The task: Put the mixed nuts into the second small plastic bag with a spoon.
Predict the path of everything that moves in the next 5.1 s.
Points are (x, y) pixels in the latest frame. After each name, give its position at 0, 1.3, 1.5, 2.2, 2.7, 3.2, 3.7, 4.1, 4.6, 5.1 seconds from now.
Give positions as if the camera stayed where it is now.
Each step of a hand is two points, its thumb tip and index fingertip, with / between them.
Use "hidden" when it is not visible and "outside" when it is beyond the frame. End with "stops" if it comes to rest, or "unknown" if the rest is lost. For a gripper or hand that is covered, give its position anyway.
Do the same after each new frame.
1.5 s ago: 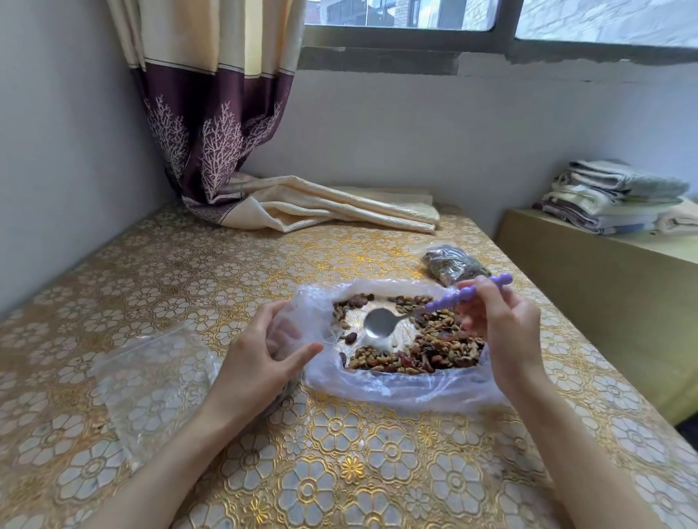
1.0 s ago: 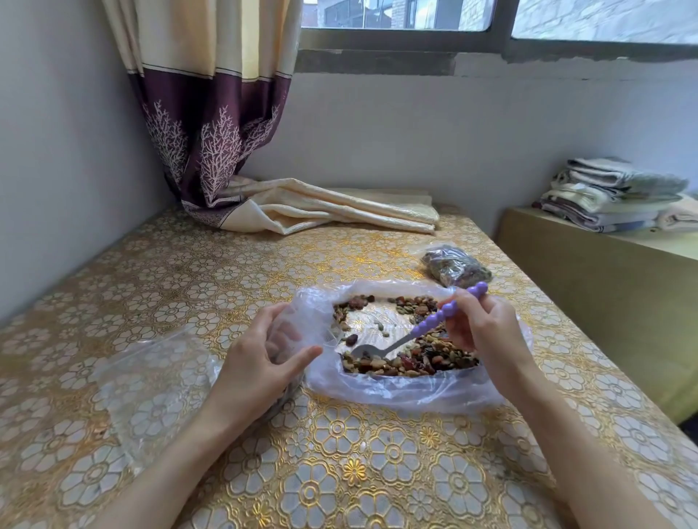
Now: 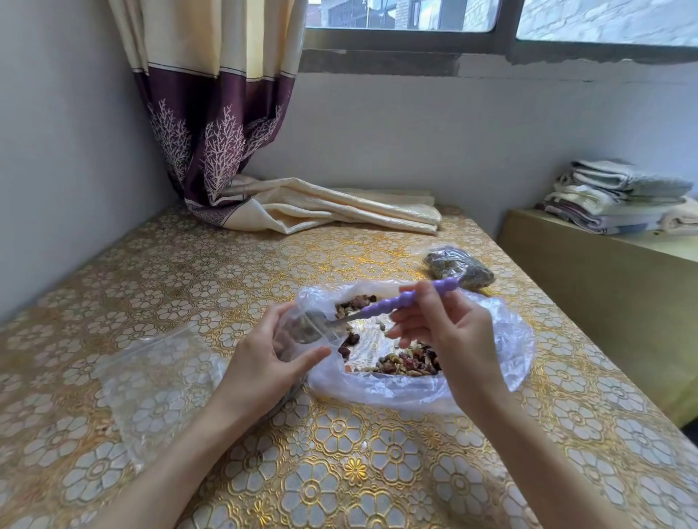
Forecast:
metal spoon with purple beaded handle: (377, 309) (469, 305) (470, 307) (447, 314) (384, 303) (383, 296) (519, 289) (510, 284) (500, 296) (487, 306)
right hand: (420, 284)/(398, 295) (507, 268)/(490, 289) (509, 269)/(489, 289) (484, 280)/(464, 303) (424, 276)/(402, 296) (420, 283)/(404, 285) (565, 250)/(545, 265) (544, 251)/(523, 261) (529, 257)/(513, 279) (528, 274)/(507, 295)

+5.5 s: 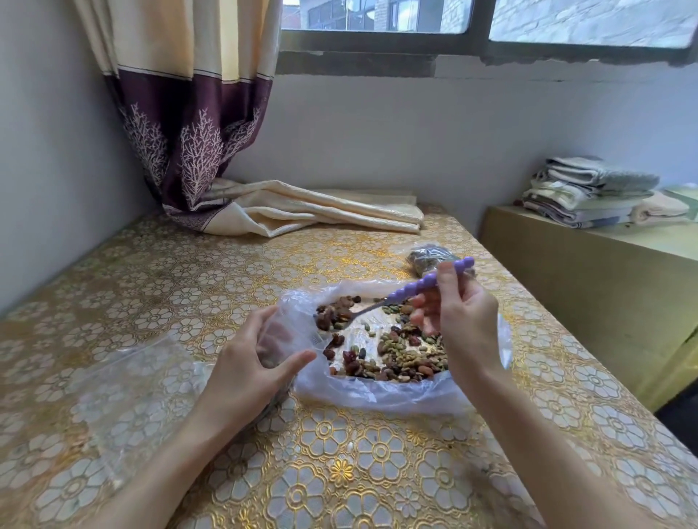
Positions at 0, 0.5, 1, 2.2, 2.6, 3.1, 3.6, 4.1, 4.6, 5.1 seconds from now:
metal spoon with purple beaded handle: (397, 297) (347, 309) (469, 289) (453, 311) (403, 293) (336, 311) (454, 289) (447, 310) (419, 329) (432, 284)
small clear zip bag holding mixed nuts: (273, 364) (273, 366) (274, 365) (275, 363) (275, 364) (266, 364) (235, 345) (280, 351) (286, 353) (295, 351)
left hand: (315, 358)/(287, 297) (315, 357)/(290, 301) (316, 357)/(286, 297) (313, 358)/(287, 300) (316, 357)/(290, 300) (303, 337)/(285, 303) (238, 289)/(224, 270) (288, 330)/(268, 282) (309, 388)/(286, 303) (319, 384)/(298, 302)
right hand: (442, 262)/(420, 283) (386, 289)/(368, 294) (511, 253)/(492, 267) (488, 270)/(471, 293) (452, 260)/(426, 281) (380, 295)/(360, 295) (491, 256)/(476, 272) (475, 275)/(463, 292) (445, 294)/(436, 313) (480, 262)/(463, 277)

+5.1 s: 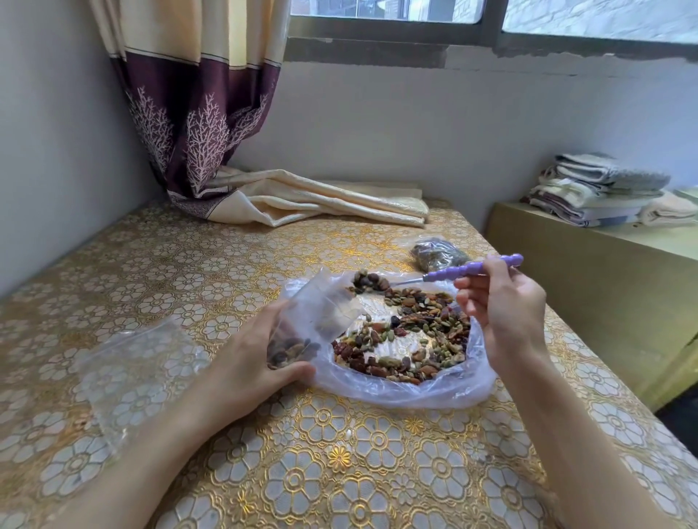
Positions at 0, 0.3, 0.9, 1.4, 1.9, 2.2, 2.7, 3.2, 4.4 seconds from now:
metal spoon with purple beaded handle: (436, 276) (390, 283) (415, 272) (487, 304) (471, 300) (471, 297) (416, 279) (383, 286) (463, 295)
right hand: (485, 255)/(468, 269) (437, 257)/(415, 272) (462, 255)/(443, 262) (524, 275)/(512, 289) (509, 284)/(493, 295) (511, 284)/(492, 294) (458, 263)/(442, 271) (425, 274)/(409, 271) (495, 292)/(485, 297)

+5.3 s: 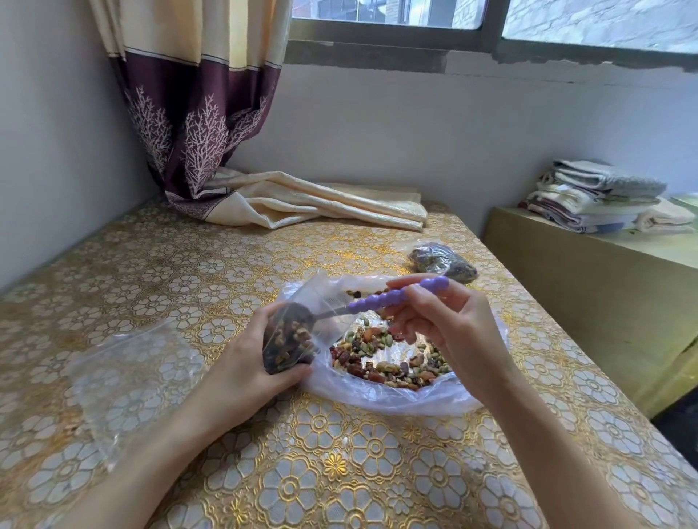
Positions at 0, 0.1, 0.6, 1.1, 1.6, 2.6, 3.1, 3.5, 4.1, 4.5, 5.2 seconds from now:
metal spoon with purple beaded handle: (363, 304) (368, 297) (458, 287) (461, 311) (455, 317) (391, 273) (419, 268) (481, 301) (420, 331) (439, 316) (392, 281)
small clear zip bag holding mixed nuts: (292, 342) (290, 341) (281, 331) (271, 328) (296, 340) (306, 342) stops
left hand: (316, 370)/(297, 302) (315, 368)/(294, 298) (308, 354)/(286, 295) (300, 342)/(284, 290) (320, 370)/(307, 305) (331, 378)/(310, 300) (329, 371)/(304, 297) stops
right hand: (403, 290)/(389, 287) (409, 288)/(394, 282) (499, 259)/(477, 262) (487, 264)/(469, 277) (473, 278)/(463, 299) (432, 240)/(413, 256) (469, 246)/(447, 253) (521, 263)/(508, 277) (446, 292)/(440, 311) (474, 287)/(463, 299) (438, 245)/(417, 263)

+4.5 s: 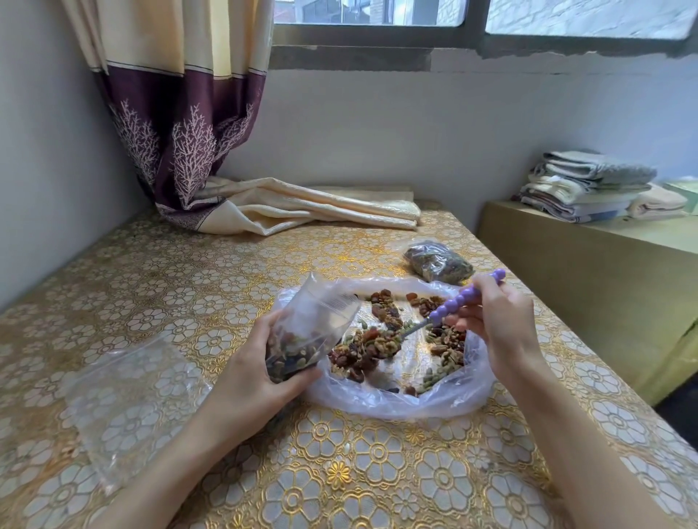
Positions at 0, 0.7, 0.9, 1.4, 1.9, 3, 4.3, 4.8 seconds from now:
metal spoon with purple beaded handle: (436, 315) (386, 283) (357, 287) (447, 277) (442, 310) (403, 277) (435, 303) (385, 317)
small clear zip bag holding mixed nuts: (297, 348) (299, 347) (290, 342) (258, 326) (255, 332) (291, 341) (276, 334) (279, 337)
left hand: (325, 378)/(303, 312) (326, 375)/(300, 308) (320, 366)/(290, 307) (292, 336)/(267, 300) (287, 333)/(267, 310) (315, 359)/(290, 313) (302, 347)/(279, 320) (303, 350)/(281, 318)
right hand: (470, 284)/(459, 297) (430, 244)/(409, 263) (394, 269)/(380, 269) (499, 254)/(475, 266) (475, 279)/(463, 290) (448, 253)/(429, 262) (470, 269)/(453, 283) (420, 287)/(404, 303)

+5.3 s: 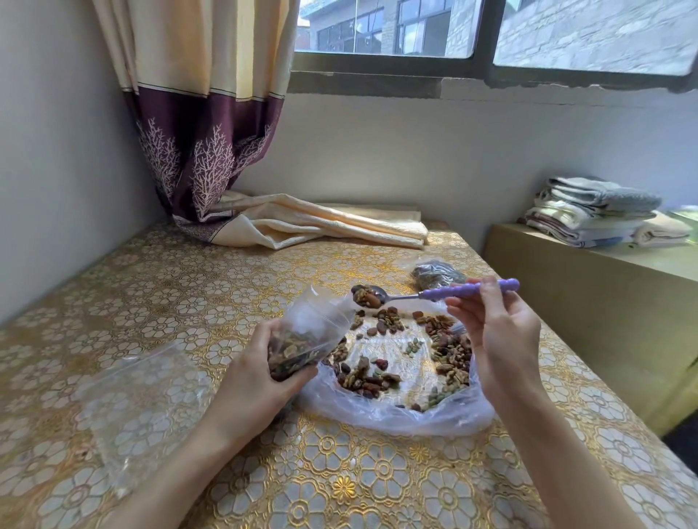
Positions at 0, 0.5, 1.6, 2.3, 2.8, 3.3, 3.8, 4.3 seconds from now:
metal spoon with purple beaded handle: (434, 293) (367, 304) (500, 370) (493, 361) (467, 333) (376, 275) (354, 290) (487, 349)
small clear zip bag holding mixed nuts: (297, 351) (291, 351) (286, 355) (268, 335) (265, 352) (277, 351) stops
left hand: (318, 368)/(294, 327) (320, 364)/(298, 328) (304, 378)/(290, 333) (293, 364)/(279, 310) (289, 416)/(293, 353) (306, 388)/(295, 339) (307, 383)/(282, 345) (303, 381)/(287, 340)
right hand: (485, 276)/(463, 282) (414, 298)/(395, 289) (542, 350)/(522, 359) (528, 362)/(512, 357) (503, 331)/(489, 327) (424, 266)/(405, 264) (399, 294)/(379, 281) (537, 338)/(512, 346)

